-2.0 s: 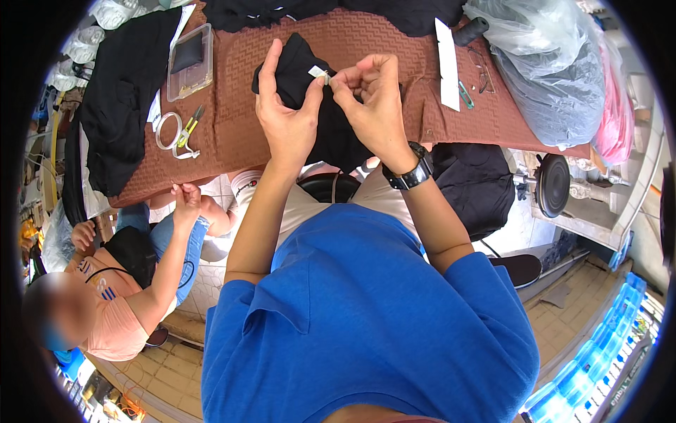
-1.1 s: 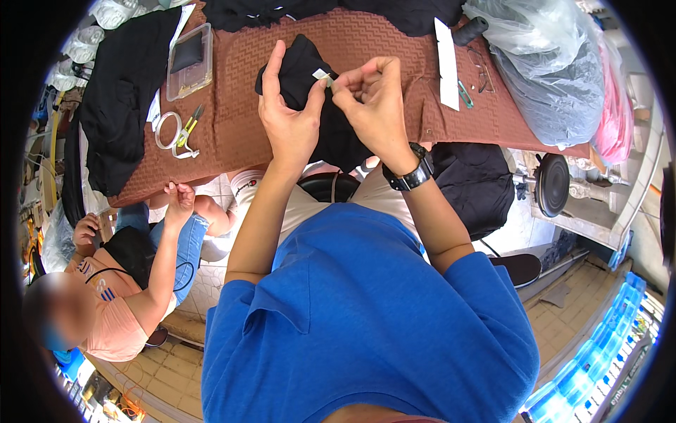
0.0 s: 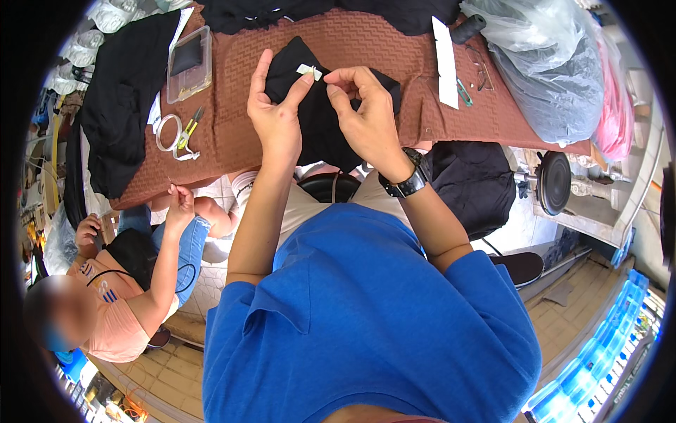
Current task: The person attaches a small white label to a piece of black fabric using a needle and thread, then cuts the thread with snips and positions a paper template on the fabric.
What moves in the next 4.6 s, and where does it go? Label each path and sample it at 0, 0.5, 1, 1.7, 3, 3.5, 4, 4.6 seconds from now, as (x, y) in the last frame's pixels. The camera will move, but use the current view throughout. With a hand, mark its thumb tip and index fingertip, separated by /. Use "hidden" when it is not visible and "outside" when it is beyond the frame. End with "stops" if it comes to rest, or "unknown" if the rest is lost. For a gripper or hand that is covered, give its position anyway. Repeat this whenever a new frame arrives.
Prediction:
black fabric garment: (320, 111) (319, 119) (322, 101) (324, 111) (324, 120) (326, 122) stops
small white label: (309, 72) (302, 72) (299, 71) (289, 60) (318, 81) (320, 81) (321, 81) (318, 86)
sewing needle with thread: (321, 77) (310, 92) (298, 120) (316, 179) (328, 79) (329, 80) (330, 80) (328, 88)
left hand: (311, 78)/(274, 52) (301, 79)/(276, 64) (305, 76)/(264, 59) (292, 65)/(271, 55) (317, 81)/(311, 66) (320, 80)/(313, 64) (320, 81)/(313, 65) (322, 90)/(317, 65)
right hand: (331, 91)/(330, 82) (310, 99)/(315, 93) (304, 127)/(305, 125) (337, 183)/(341, 175) (341, 88)/(336, 76) (342, 91)/(339, 78) (342, 91)/(339, 78) (340, 96)/(336, 87)

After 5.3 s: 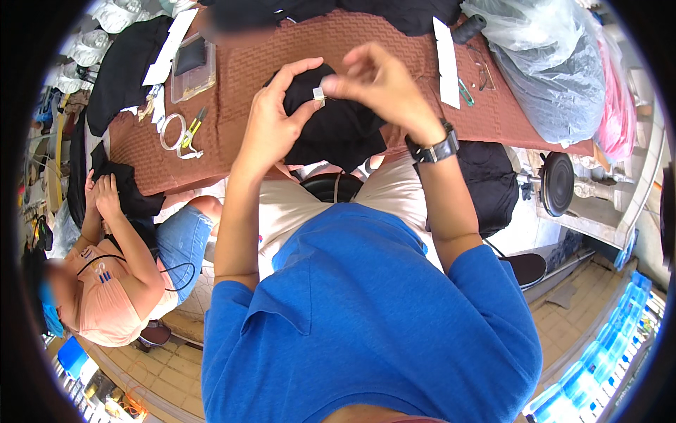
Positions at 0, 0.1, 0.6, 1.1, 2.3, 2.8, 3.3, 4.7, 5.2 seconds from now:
black fabric garment: (334, 121) (336, 115) (327, 89) (326, 110) (326, 123) stops
small white label: (318, 95) (319, 94) (302, 57) hidden hidden hidden hidden hidden hidden
sewing needle with thread: hidden hidden hidden hidden (316, 115) (307, 113) (299, 85) (304, 91) (305, 90)
left hand: (316, 100)/(321, 66) (319, 100)/(328, 62) (287, 65)/(283, 55) (288, 100)/(305, 99) (282, 107)/(310, 104) (266, 105)/(309, 104) (292, 103)/(300, 93) (289, 106)/(306, 95) (289, 106)/(306, 94)
right hand: (334, 72)/(346, 61) (348, 36)/(335, 36) (299, 28)/(297, 22) (305, 172)/(305, 159) (295, 84)/(290, 82) (311, 108)/(289, 104) (305, 87)/(297, 78) (315, 95)/(314, 84) (316, 93)/(320, 83)

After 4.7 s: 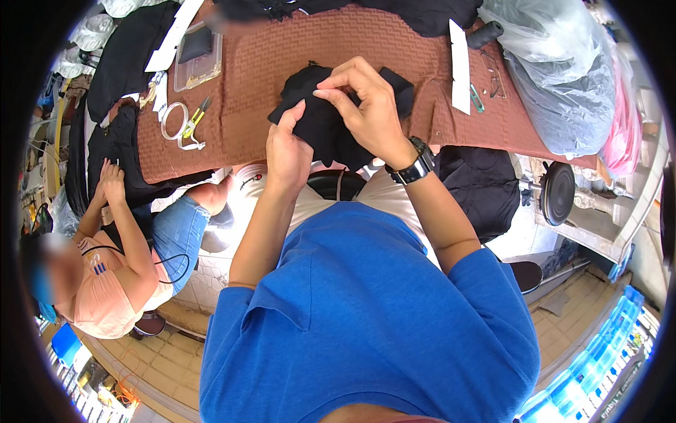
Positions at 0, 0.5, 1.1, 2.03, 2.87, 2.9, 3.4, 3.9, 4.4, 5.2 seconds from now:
black fabric garment: (332, 122) (331, 122) (342, 115) (341, 112) (343, 111) (343, 112) (337, 110) (335, 110) stops
sewing needle with thread: (315, 89) (315, 89) (397, 139) (494, 133) (349, 79) (347, 78) (335, 78) (334, 77) (334, 77) (329, 76)
left hand: (297, 103)/(315, 92) (297, 103)/(315, 91) (313, 97)/(324, 92) (289, 75)/(315, 72) (324, 71)/(327, 69) (323, 71)/(327, 70) (316, 76)/(326, 69) (313, 77)/(326, 71) (313, 78)/(326, 72) (311, 75)/(321, 77)
right hand: (325, 94)/(326, 83) (327, 92)/(331, 81) (417, 127)/(423, 122) (529, 146)/(536, 136) (354, 82)/(363, 80) (354, 83)/(363, 81) (338, 89)/(339, 80) (336, 89)/(338, 81) (337, 88)/(336, 83) (330, 88)/(329, 82)

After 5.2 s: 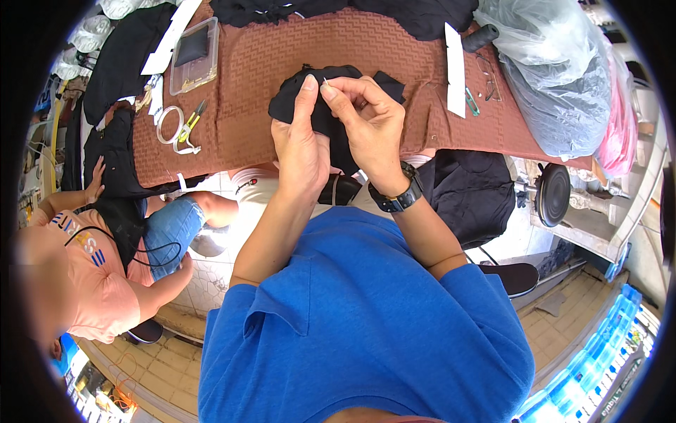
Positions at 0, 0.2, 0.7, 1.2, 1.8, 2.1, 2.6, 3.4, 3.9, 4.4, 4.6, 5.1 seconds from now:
sewing needle with thread: (324, 80) (323, 80) (318, 80) (317, 79) (315, 77) (313, 81) (312, 85) (309, 83) (300, 77) (311, 78) (309, 75) (321, 82)
left hand: (307, 80)/(316, 81) (306, 81)/(315, 79) (302, 80)/(313, 80) (300, 81)/(311, 80) (300, 82)/(308, 78) (299, 84)/(305, 78) (305, 90)/(309, 81) (309, 95)/(307, 86) (295, 87)/(296, 86) (309, 91)/(309, 86) (307, 92)/(307, 86) (319, 99)/(317, 86)
right hand: (325, 93)/(325, 86) (324, 92)/(324, 86) (318, 92)/(319, 83) (318, 90)/(318, 81) (323, 91)/(329, 80) (334, 93)/(335, 81) (340, 97)/(339, 87) (330, 68)/(331, 64) (330, 91)/(334, 88) (317, 111)/(326, 99) (319, 101)/(328, 86) (325, 63)/(325, 62)

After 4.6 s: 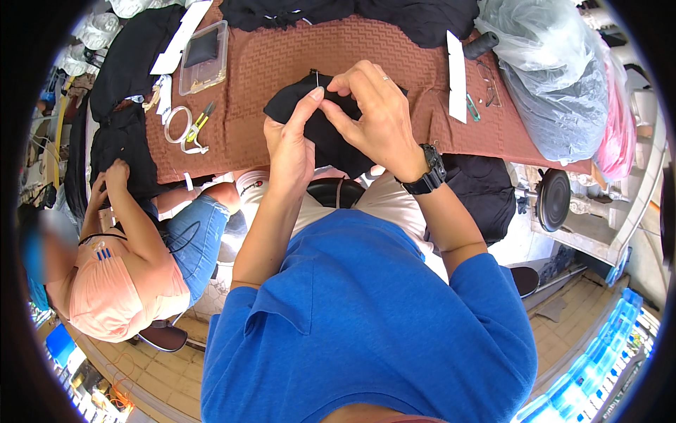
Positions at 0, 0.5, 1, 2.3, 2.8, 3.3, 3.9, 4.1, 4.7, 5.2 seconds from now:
black fabric garment: (330, 127) (338, 126) (344, 123) (334, 127) (337, 125) (334, 127) (336, 129) (337, 130) (337, 129) (332, 126)
sewing needle with thread: (317, 79) (328, 86) hidden (325, 90) (329, 83) (322, 78) (328, 78) (329, 80) hidden hidden
left hand: (315, 96)/(315, 90) (327, 103)/(325, 91) (331, 116)/(330, 109) (313, 97)/(324, 88) (319, 93)/(325, 86) (310, 85)/(321, 80) (313, 86)/(323, 81) (321, 89)/(325, 82) (325, 84)/(322, 82) (307, 86)/(309, 80)
right hand: (327, 105)/(335, 91) (332, 68)/(332, 68) (468, 0)/(457, 3) (343, 100)/(336, 87) (344, 93)/(341, 85) (335, 87)/(333, 79) (338, 86)/(335, 78) (339, 86)/(338, 77) (322, 76)/(339, 69) (326, 79)/(333, 64)

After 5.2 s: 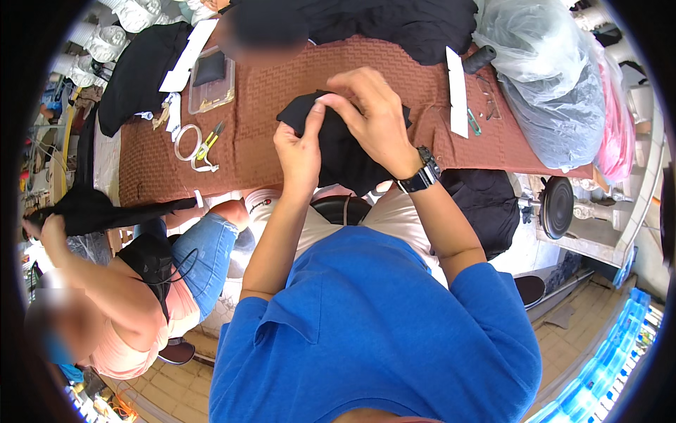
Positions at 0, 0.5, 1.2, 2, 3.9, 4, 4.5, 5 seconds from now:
small white label: hidden hidden (278, 110) (329, 111) (337, 106) stops
left hand: (316, 107)/(317, 101) (303, 134)/(307, 116) (255, 104)/(278, 98) (319, 112)/(324, 110) (326, 109)/(332, 103) stops
right hand: (334, 101)/(341, 86) (354, 109)/(348, 95) (342, 131)/(345, 109) (338, 117)/(340, 108) (344, 128)/(343, 120) stops

